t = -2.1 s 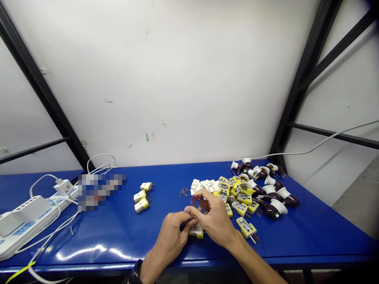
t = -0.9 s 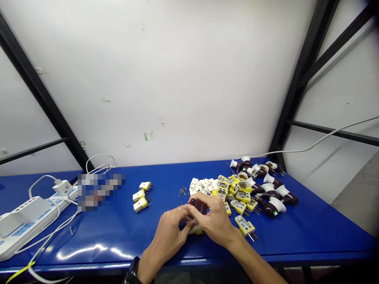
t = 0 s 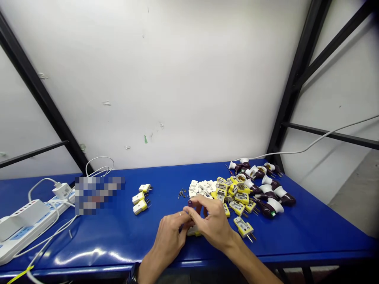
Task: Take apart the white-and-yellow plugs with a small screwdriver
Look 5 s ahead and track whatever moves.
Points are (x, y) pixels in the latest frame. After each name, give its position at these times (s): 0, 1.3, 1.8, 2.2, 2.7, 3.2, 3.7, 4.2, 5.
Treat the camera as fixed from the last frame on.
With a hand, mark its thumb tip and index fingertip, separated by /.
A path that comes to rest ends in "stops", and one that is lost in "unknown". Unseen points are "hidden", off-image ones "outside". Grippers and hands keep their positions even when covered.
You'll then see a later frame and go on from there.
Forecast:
small purple-handled screwdriver: (192, 205) (252, 222) (237, 236) (224, 238) (223, 241) (211, 241) (211, 241) (228, 225) (220, 205)
white-and-yellow plug: (194, 231) (149, 221) (139, 216) stops
white-and-yellow plug: (243, 226) (243, 226) (222, 231) (210, 231) (209, 232) (199, 235) stops
white plug cover: hidden hidden hidden (198, 201) (195, 201) (198, 233) stops
left hand: (188, 219)/(194, 228) (147, 225)/(148, 223) (188, 208)/(198, 197) (190, 201)/(198, 201) (194, 206)/(200, 199) (195, 239)/(203, 238) (198, 242)/(204, 240) (180, 197)/(179, 199) (192, 218)/(197, 214)
right hand: (187, 206)/(188, 209) (237, 220)/(241, 217) (226, 237)/(220, 225) (214, 239)/(208, 226) (213, 244)/(209, 212) (201, 248)/(199, 216) (202, 248)/(196, 222) (216, 221)/(217, 223) (226, 198)/(219, 201)

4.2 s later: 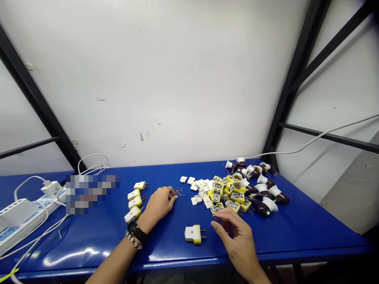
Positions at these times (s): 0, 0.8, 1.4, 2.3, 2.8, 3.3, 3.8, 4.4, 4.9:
small purple-handled screwdriver: (224, 224) (216, 204) (213, 204) (192, 209) (192, 210) (195, 211) (191, 209) stops
left hand: (176, 196)/(175, 197) (188, 218)/(193, 213) (192, 226)/(199, 221) (189, 223)/(194, 237) (189, 225)/(195, 232) (190, 222)/(196, 227) (187, 221)/(191, 234) (186, 224)/(195, 230) (188, 225)/(197, 227)
right hand: (212, 220)/(212, 222) (222, 197)/(215, 200) (209, 201)/(205, 206) (190, 210)/(185, 204) (190, 212)/(187, 211) (188, 211)/(187, 215) (187, 211)/(185, 203) (187, 210)/(185, 209) (188, 210)/(186, 209)

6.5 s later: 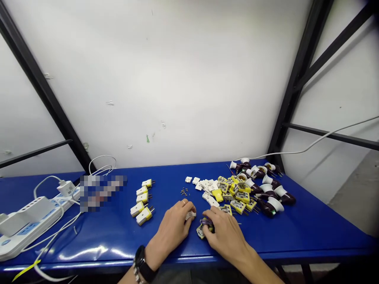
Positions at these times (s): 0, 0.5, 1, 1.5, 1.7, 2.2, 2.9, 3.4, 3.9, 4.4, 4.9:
small purple-handled screwdriver: (208, 223) (216, 232) (216, 234) (216, 234) (216, 236) (215, 236) (220, 223) (244, 211) (228, 209) (218, 202) (208, 204)
white plug cover: (191, 215) (192, 217) (202, 228) (204, 225) (203, 226) (203, 229) (202, 229) (202, 229) (202, 229) hidden hidden
left hand: (190, 216)/(196, 212) (191, 221)/(195, 208) (199, 234)/(205, 227) (198, 234)/(204, 223) (198, 233)/(204, 223) (199, 235)/(207, 231) (181, 194)/(181, 195) (190, 208)/(191, 214) (197, 218)/(200, 216) (199, 225)/(207, 223) (199, 223)/(205, 226)
right hand: (208, 224)/(201, 217) (206, 238)/(202, 223) (210, 237)/(203, 225) (214, 234)/(204, 217) (211, 237)/(204, 219) (209, 238)/(202, 229) (216, 222)/(210, 220) (250, 204)/(248, 205) (232, 201)/(230, 203) (211, 200)/(211, 204) (201, 206)/(201, 210)

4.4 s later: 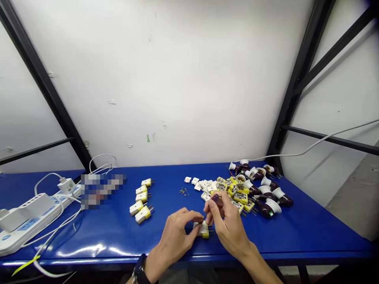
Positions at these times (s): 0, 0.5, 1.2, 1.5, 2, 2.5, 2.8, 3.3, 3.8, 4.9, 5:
small purple-handled screwdriver: (216, 202) (206, 204) (204, 206) (204, 205) (203, 208) (208, 203) (231, 195) (226, 213) (227, 223) (210, 234) (211, 234)
white-and-yellow plug: (136, 208) (136, 208) (136, 208) (136, 208) (136, 208) (136, 208) (136, 208) (129, 202) stops
white-and-yellow plug: (203, 230) (202, 231) (202, 230) (202, 230) (202, 231) (201, 230) (179, 221) (144, 209) stops
white-and-yellow plug: (223, 211) (223, 211) (223, 211) (223, 211) (223, 211) (223, 211) (223, 211) (222, 210) (215, 221) (197, 230) (198, 230)
white plug cover: hidden hidden hidden hidden hidden hidden (206, 197) (206, 197) (206, 206) (195, 228) (196, 229)
white plug cover: hidden hidden hidden hidden hidden hidden (212, 203) (212, 203) (212, 209) (195, 212) (195, 212)
left hand: (197, 224)/(205, 223) (196, 222)/(203, 225) (200, 220)/(203, 225) (198, 221)/(204, 225) (195, 222)/(202, 226) (199, 225)/(204, 224) (174, 224)/(177, 218) (152, 212)/(157, 203) (209, 210)/(212, 205) (183, 200)/(187, 196) (182, 196)/(185, 193)
right hand: (209, 199)/(208, 204) (199, 205)/(199, 209) (195, 206)/(200, 208) (198, 206)/(199, 208) (196, 208)/(196, 206) (205, 202)/(203, 202) (224, 194)/(222, 194) (221, 212)/(222, 205) (218, 230)/(215, 212) (202, 244)/(197, 221) (203, 243)/(198, 221)

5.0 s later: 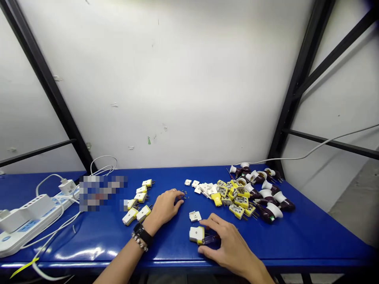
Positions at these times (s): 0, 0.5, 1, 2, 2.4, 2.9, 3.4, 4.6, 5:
small purple-handled screwdriver: (210, 239) (210, 239) (227, 211) (223, 212) (217, 207) (202, 208) (196, 210) stops
left hand: (181, 199)/(185, 196) (185, 197)/(185, 198) (192, 215)/(195, 214) (194, 226)/(198, 224) (196, 230)/(203, 227) (194, 230)/(201, 230) (195, 225)/(199, 234) (190, 223)/(196, 227) (189, 223)/(194, 232)
right hand: (202, 247)/(197, 225) (202, 245)/(198, 229) (222, 212)/(220, 209) (225, 207)/(221, 209) (215, 205)/(212, 209) (199, 210)/(197, 215) (192, 212)/(194, 205) (193, 212)/(188, 213) (192, 212)/(189, 213)

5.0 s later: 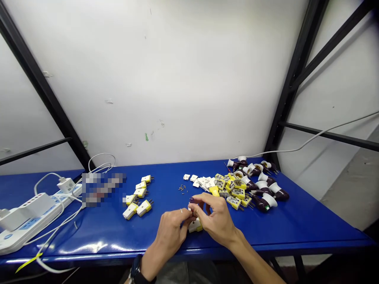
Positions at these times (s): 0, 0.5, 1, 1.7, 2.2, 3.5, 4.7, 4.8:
small purple-handled screwdriver: (194, 203) (196, 203) (197, 202) (237, 191) (233, 205) (220, 200) (216, 225) (215, 224)
white-and-yellow plug: (196, 226) (196, 226) (196, 227) (181, 221) (139, 200) (142, 199) stops
white-and-yellow plug: hidden hidden hidden hidden hidden (212, 205) (202, 222) (201, 222)
left hand: (188, 215)/(194, 223) (189, 216)/(195, 224) (189, 217)/(195, 224) (178, 225)/(181, 217) (141, 204)/(140, 196) (187, 223)/(192, 222) (192, 215)/(200, 211) (191, 215)/(195, 211)
right hand: (191, 204)/(188, 205) (192, 203)/(189, 198) (191, 203)/(188, 201) (233, 190)/(227, 187) (225, 203)/(224, 197) (214, 197)/(207, 192) (208, 229)/(209, 227) (209, 230)/(209, 227)

